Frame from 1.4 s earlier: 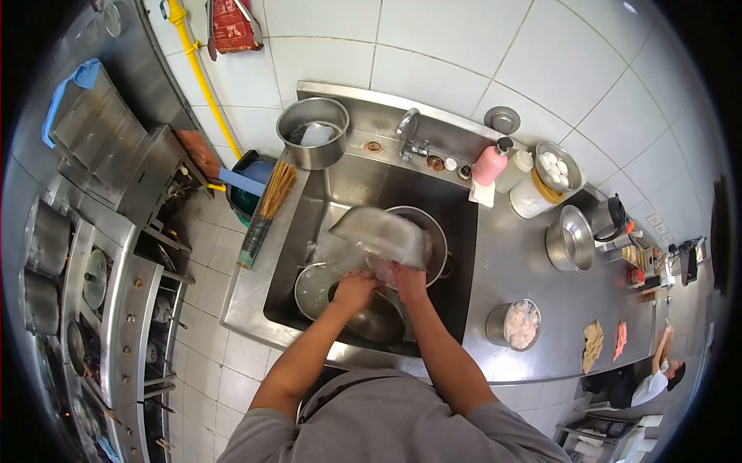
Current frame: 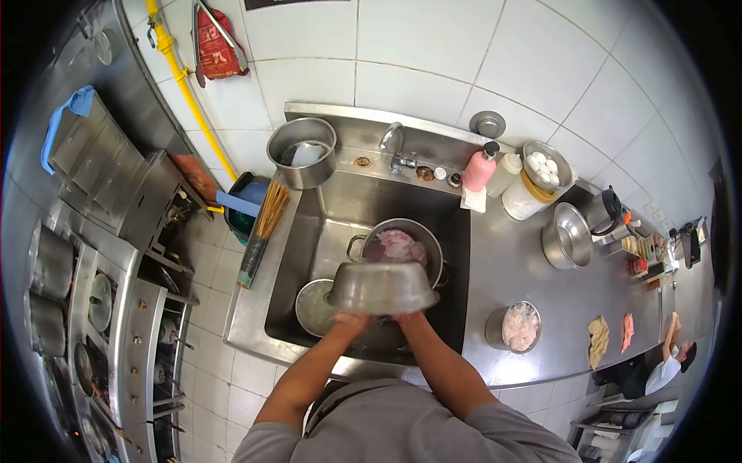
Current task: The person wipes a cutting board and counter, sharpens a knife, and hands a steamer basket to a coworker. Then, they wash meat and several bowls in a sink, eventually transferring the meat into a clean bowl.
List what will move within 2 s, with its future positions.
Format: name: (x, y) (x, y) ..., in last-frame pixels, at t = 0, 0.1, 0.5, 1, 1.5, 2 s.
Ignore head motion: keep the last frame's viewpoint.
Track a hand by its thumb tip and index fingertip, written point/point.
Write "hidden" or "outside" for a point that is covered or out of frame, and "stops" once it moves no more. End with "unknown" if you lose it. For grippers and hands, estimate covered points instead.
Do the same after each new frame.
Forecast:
stainless steel mixing bowl: (383, 287) (381, 299) (447, 210) (460, 245) (435, 278) (477, 328)
perforated metal colander bowl: (374, 330) (368, 322) (329, 277) (331, 241) (340, 261) (408, 322)
left hand: (372, 307)/(369, 298) (368, 302)/(368, 287) (293, 293)/(290, 273) (316, 277)/(306, 266) (312, 285)/(314, 282) (399, 331)/(393, 314)
right hand: (403, 274)/(389, 264) (408, 274)/(392, 266) (450, 240)/(449, 233) (469, 281)/(475, 271) (470, 295)/(472, 287) (482, 355)/(491, 319)

